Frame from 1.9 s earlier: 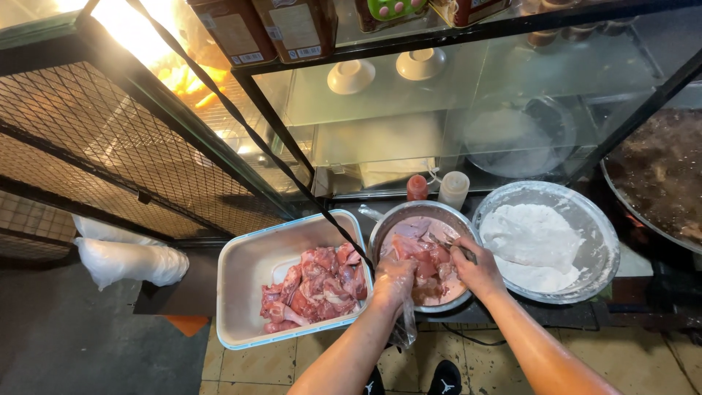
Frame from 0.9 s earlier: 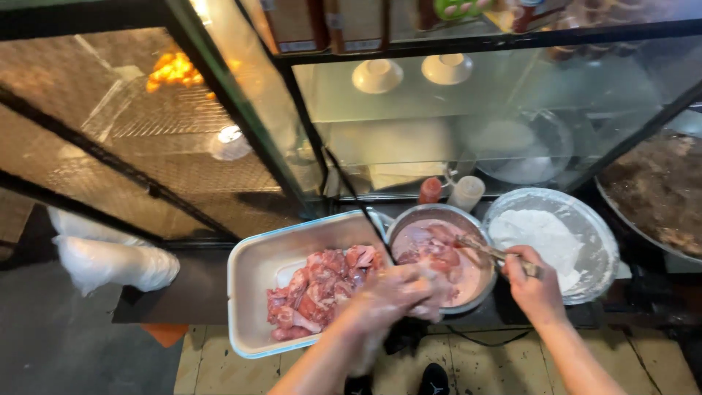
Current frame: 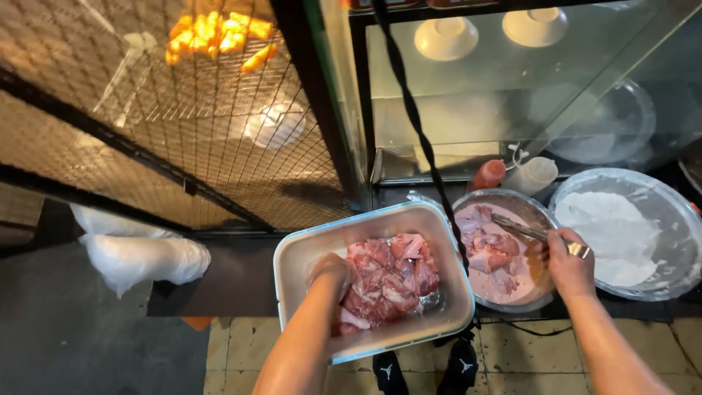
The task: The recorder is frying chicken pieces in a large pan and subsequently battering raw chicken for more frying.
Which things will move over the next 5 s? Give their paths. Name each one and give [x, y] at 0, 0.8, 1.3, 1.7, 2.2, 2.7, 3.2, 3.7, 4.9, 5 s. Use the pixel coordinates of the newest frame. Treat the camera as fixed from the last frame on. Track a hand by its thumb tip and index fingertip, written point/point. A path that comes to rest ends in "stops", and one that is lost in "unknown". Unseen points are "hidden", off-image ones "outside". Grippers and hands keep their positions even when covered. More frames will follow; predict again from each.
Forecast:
left hand: [344, 270]/[337, 269] [346, 285]/[347, 270] [348, 291]/[341, 286] [366, 285]/[368, 274] [356, 251]/[378, 251] [382, 264]/[384, 246] [353, 256]/[352, 260] [342, 282]/[335, 280] [371, 268]/[368, 264] [372, 266]/[366, 264]

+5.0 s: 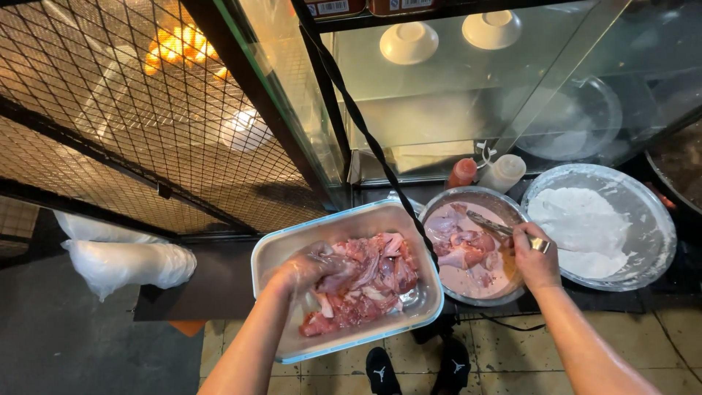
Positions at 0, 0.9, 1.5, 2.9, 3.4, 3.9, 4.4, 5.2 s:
left hand: [347, 266]/[342, 265] [367, 289]/[375, 288] [419, 283]/[410, 283] [360, 270]/[366, 275] [362, 268]/[373, 249] [326, 275]/[322, 274] [364, 259]/[357, 258] [342, 263]/[350, 265]

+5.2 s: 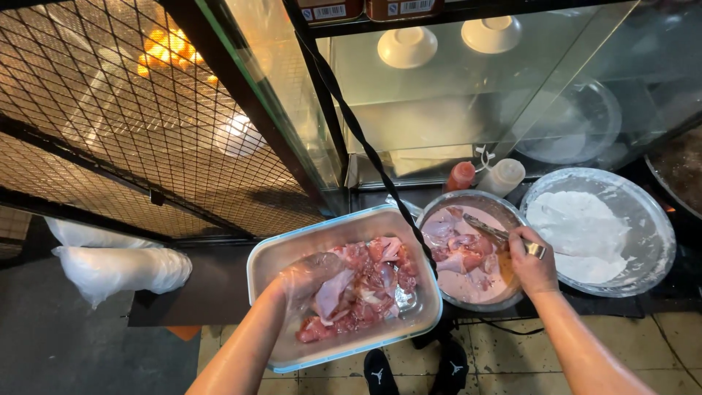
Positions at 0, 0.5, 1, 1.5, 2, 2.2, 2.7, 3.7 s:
raw chicken wings: hidden hidden hidden [389, 249] [389, 249] [389, 249] [394, 255] [347, 274]
left hand: [340, 266]/[348, 268] [382, 280]/[386, 280] [379, 291]/[377, 283] [355, 285]/[368, 272] [352, 277]/[356, 263] [384, 258]/[376, 253] [388, 255]/[385, 249] [340, 285]/[337, 266]

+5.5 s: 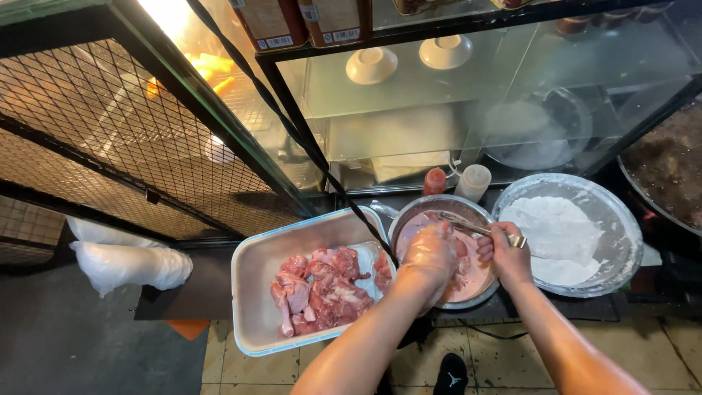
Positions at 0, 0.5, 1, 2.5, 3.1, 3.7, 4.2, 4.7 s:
pale raw chicken piece: hidden hidden hidden hidden hidden [323, 272] [339, 286] [437, 246]
left hand: [430, 228]/[440, 225] [356, 265]/[353, 267] [397, 264]/[389, 265] [312, 278]/[309, 273] [356, 267]/[357, 259] [323, 272]/[330, 261] [337, 285]/[349, 261] [452, 258]/[441, 246]
right hand: [493, 227]/[487, 229] [491, 229]/[487, 237] [497, 234]/[492, 241] [485, 239]/[482, 242] [487, 243]/[484, 245] [483, 241]/[481, 243] stops

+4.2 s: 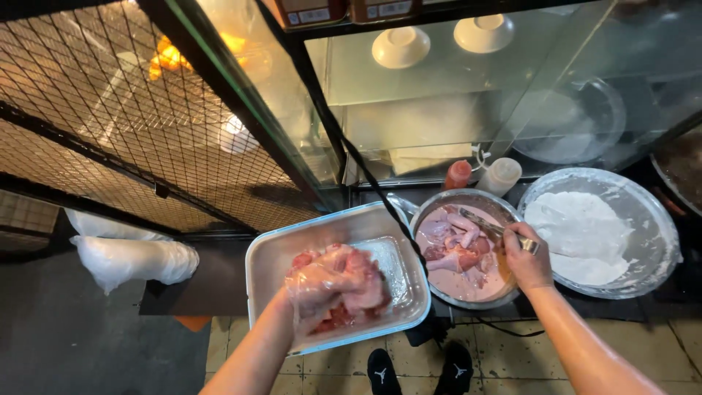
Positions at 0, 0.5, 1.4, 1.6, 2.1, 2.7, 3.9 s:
pale raw chicken piece: [358, 280] [462, 241] [449, 238] stops
left hand: [363, 282]/[372, 256] [481, 254]/[468, 241] [367, 266]/[363, 266] [367, 271]/[365, 269] [370, 274]/[365, 274] [356, 260]/[360, 243] [371, 291]/[381, 291]

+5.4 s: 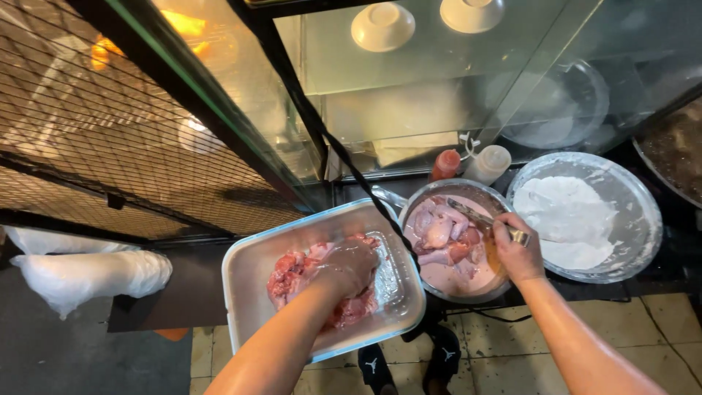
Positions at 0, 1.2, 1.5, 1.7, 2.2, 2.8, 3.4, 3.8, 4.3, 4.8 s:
raw chicken thigh piece: [353, 264] [442, 260] [460, 257] [473, 268] stops
left hand: [357, 276]/[361, 269] [453, 249]/[453, 250] [470, 259]/[466, 249] [449, 279]/[444, 264] [334, 289]/[335, 284] [309, 291]/[317, 288] [344, 280]/[349, 265] [368, 275]/[363, 275] [330, 289]/[339, 267] [328, 291]/[326, 288]

